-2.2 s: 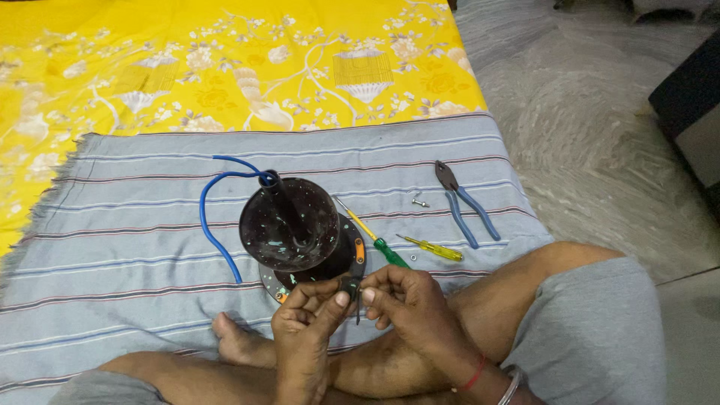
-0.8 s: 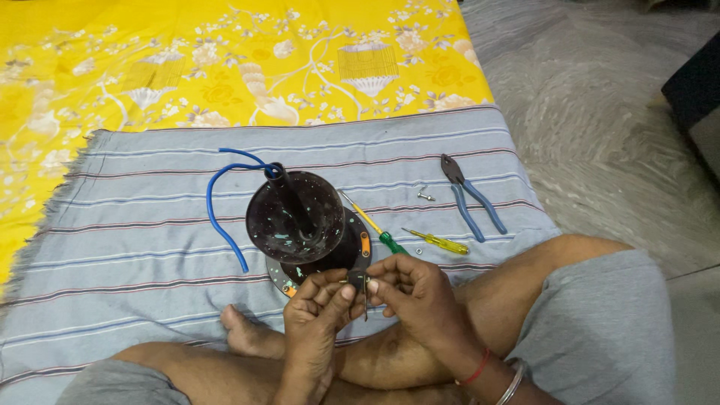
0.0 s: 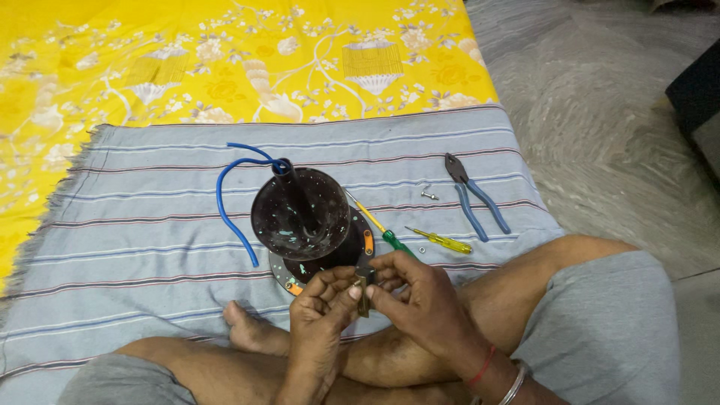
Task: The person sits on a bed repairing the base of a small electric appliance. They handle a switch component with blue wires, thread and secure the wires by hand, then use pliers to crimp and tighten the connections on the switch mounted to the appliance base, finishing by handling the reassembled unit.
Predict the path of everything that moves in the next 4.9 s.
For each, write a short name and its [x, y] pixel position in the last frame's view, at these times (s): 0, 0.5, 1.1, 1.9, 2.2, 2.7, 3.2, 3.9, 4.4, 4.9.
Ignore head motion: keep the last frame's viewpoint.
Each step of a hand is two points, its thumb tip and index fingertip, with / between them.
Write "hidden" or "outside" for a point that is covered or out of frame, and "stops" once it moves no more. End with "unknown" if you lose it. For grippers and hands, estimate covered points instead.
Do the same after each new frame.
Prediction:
metal bracket with black roller (switch component): [364, 283] [373, 302] [375, 295] [373, 281] [370, 276] [366, 277] stops
small silver nut: [423, 249] [423, 249] [405, 262] [379, 281] [380, 276] [376, 277] [371, 275] hidden hidden hidden
left hand: [357, 285]/[357, 270] [365, 296]/[374, 285] [368, 281]/[371, 280] [377, 284]/[368, 273] [375, 282]/[367, 271] [371, 282]/[363, 268] [365, 280]/[358, 265] stops
right hand: [370, 292]/[372, 268] [373, 293]/[367, 279] [431, 245]/[425, 245] [385, 288]/[386, 277] [384, 284]/[386, 272] [382, 285]/[383, 272] [377, 281]/[377, 270] [375, 277]/[388, 285] [376, 271]/[391, 285] [378, 276]/[387, 274]

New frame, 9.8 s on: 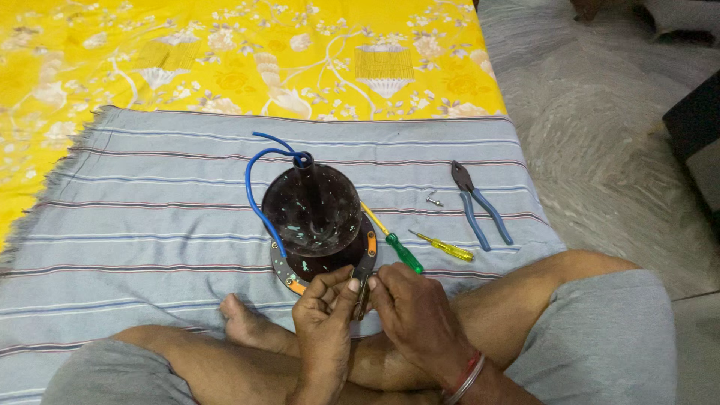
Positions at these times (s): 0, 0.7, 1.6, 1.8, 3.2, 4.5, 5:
metal bracket with black roller (switch component): [362, 285] [362, 286] [363, 286] [361, 287] [362, 285] [419, 237] [419, 237]
silver bolt: [434, 201] [434, 201] [434, 201] [434, 201] [434, 201] [434, 201] [409, 229]
left hand: [354, 281]/[355, 272] [353, 281]/[355, 272] [355, 283]/[355, 274] [354, 285]/[354, 275] [356, 288]/[353, 276] [371, 289]/[369, 278] [362, 283]/[364, 274]
right hand: [370, 282]/[385, 286] [370, 287]/[386, 287] [372, 283]/[385, 290] [371, 289]/[385, 289] [374, 287]/[377, 301] [444, 202]/[447, 204] [401, 237]/[403, 231]

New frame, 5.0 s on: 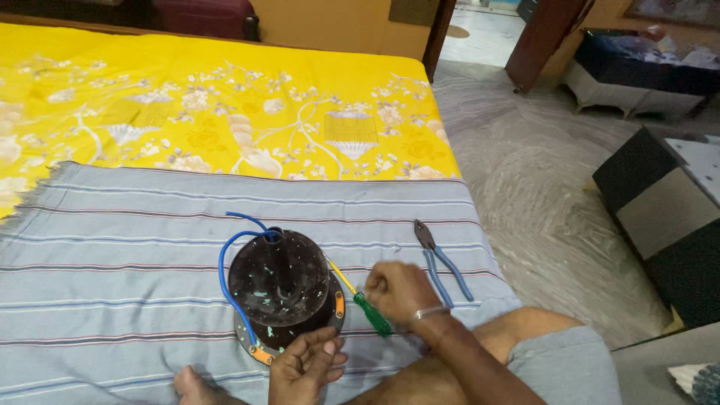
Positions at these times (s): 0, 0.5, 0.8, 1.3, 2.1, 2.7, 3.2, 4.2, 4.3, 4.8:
silver bolt: [377, 289] [349, 322] [331, 346] [336, 344] [332, 347] stops
left hand: [331, 345]/[332, 333] [321, 349]/[326, 345] [318, 345]/[324, 346] [327, 339]/[333, 343] [322, 336]/[330, 344] [315, 338]/[330, 351] [323, 347]/[332, 346] [323, 342]/[331, 344] [318, 338]/[328, 351] [319, 338]/[332, 357]
right hand: [369, 294]/[372, 288] [331, 352]/[337, 347] [336, 342]/[337, 341] [342, 344]/[336, 333] [338, 340]/[335, 333] [335, 343]/[335, 341] stops

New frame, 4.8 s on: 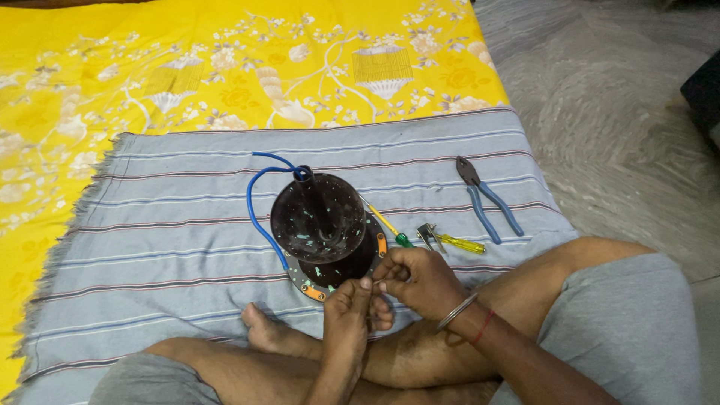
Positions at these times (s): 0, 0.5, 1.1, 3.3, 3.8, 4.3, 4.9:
right hand: [380, 285]/[380, 280] [382, 288]/[382, 281] [390, 285]/[388, 277] [374, 286]/[364, 279] [394, 257]/[389, 255] [445, 210]/[441, 209] [431, 237]/[428, 225]

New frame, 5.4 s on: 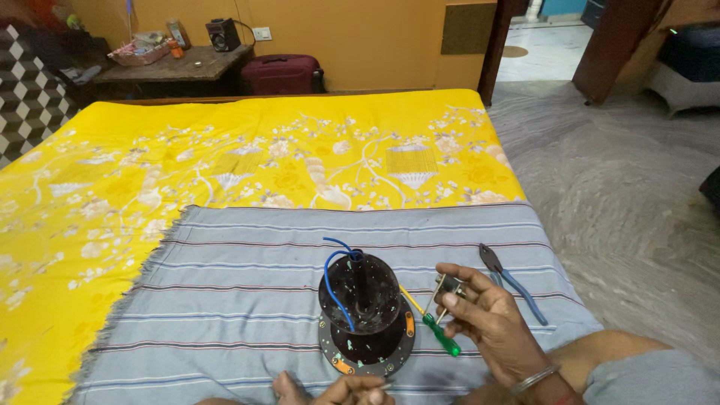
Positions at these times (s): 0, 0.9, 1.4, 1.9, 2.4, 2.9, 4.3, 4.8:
metal bracket with black roller (switch component): [448, 290] [385, 236] [371, 245] [358, 252] [360, 252] [359, 258] [380, 240] [388, 238]
silver bolt: hidden hidden hidden hidden [349, 241] [355, 244] [378, 247] [387, 246]
blue wire: [326, 268] [340, 272] [335, 274] [323, 290] [313, 300] [317, 311] [419, 260] [431, 255]
right hand: [448, 297]/[441, 272] [384, 243]/[395, 214] [369, 258]/[379, 221] [362, 264]/[365, 226] [365, 264]/[368, 228] [364, 266]/[367, 229] [400, 244]/[390, 214] [414, 239]/[405, 209]

